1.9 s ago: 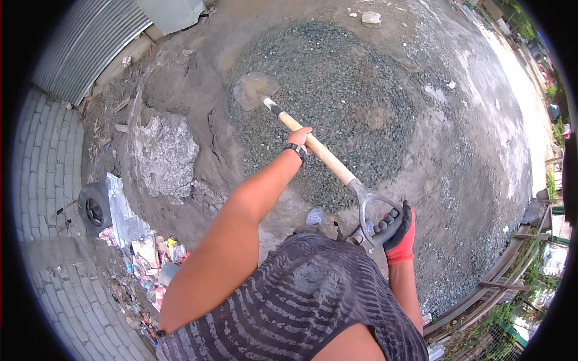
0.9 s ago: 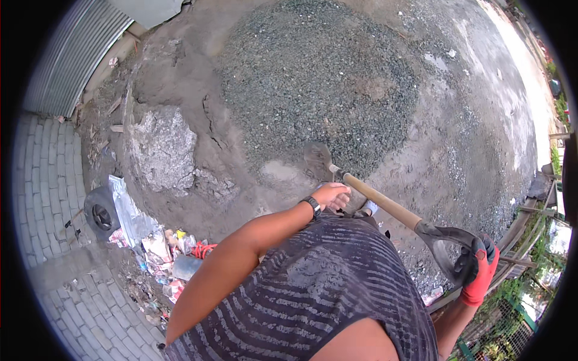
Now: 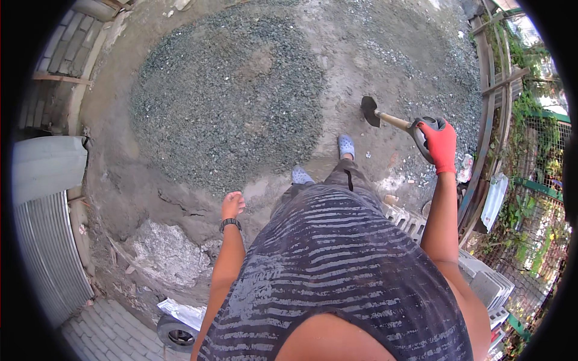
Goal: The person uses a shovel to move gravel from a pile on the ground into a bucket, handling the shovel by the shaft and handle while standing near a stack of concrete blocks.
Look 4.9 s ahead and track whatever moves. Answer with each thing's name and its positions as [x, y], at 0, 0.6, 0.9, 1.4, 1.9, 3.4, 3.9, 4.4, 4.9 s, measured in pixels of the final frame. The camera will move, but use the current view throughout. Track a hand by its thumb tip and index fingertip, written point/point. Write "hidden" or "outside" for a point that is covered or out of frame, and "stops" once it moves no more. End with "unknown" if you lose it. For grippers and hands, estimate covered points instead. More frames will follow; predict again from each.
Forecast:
wooden-shaft shovel with D-handle: [397, 123] [420, 106] [444, 89] [468, 88] [465, 46] outside outside outside outside
left hand: [240, 194]/[240, 194] [268, 178]/[267, 178] [274, 165]/[271, 168] [353, 87]/[350, 88] [340, 86]/[338, 88] outside outside outside outside
right hand: [421, 122]/[428, 124] [454, 102]/[456, 106] [471, 85]/[471, 88] [498, 95]/[497, 97] [486, 60]/[486, 61] outside unknown

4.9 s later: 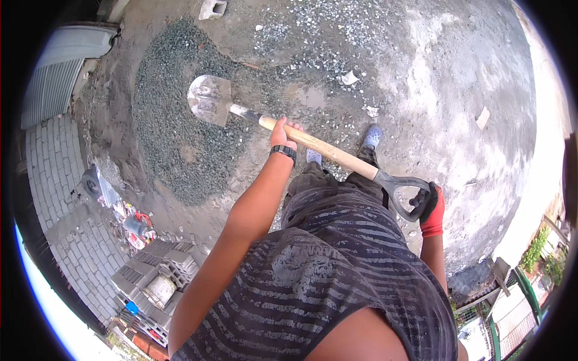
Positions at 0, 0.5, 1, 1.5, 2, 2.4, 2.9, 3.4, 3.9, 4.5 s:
wooden-shaft shovel with D-handle: [307, 141] [378, 132] [385, 140] [378, 139] [374, 138] [362, 134] [380, 140] [334, 113] [240, 62] [315, 92]
left hand: [286, 117]/[287, 122] [363, 119]/[362, 123] [387, 134]/[385, 138] [378, 131]/[376, 133] [376, 131]/[374, 133] [365, 126]/[363, 129] [382, 133]/[380, 135] [331, 104]/[330, 107] [238, 52]/[241, 58] [240, 140]/[241, 142]
right hand: [435, 184]/[427, 191] [462, 169]/[455, 172] [466, 181]/[459, 184] [453, 179]/[446, 183] [451, 182]/[444, 185] [444, 181]/[438, 183] [458, 182]/[453, 185] [423, 149]/[418, 155] [388, 80]/[381, 92] [372, 79]/[384, 82]

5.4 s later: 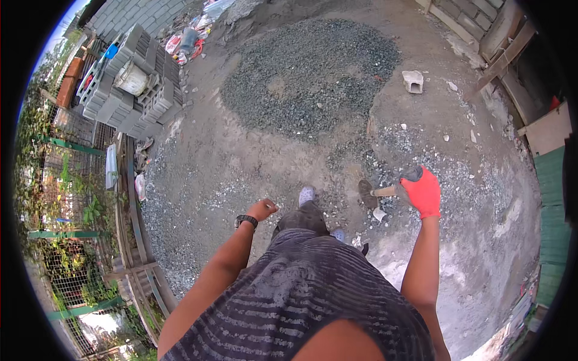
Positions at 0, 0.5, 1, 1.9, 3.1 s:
wooden-shaft shovel with D-handle: [387, 191] [378, 210] [358, 219] [363, 226] [380, 247]
left hand: [276, 209]/[273, 208] [249, 239]/[247, 238] [219, 261]/[219, 261] [232, 279]/[235, 282] [254, 299]/[255, 300]
right hand: [404, 182]/[417, 171] [412, 202]/[420, 197] [395, 215]/[407, 212] [389, 215]/[405, 207] [406, 242]/[419, 229]

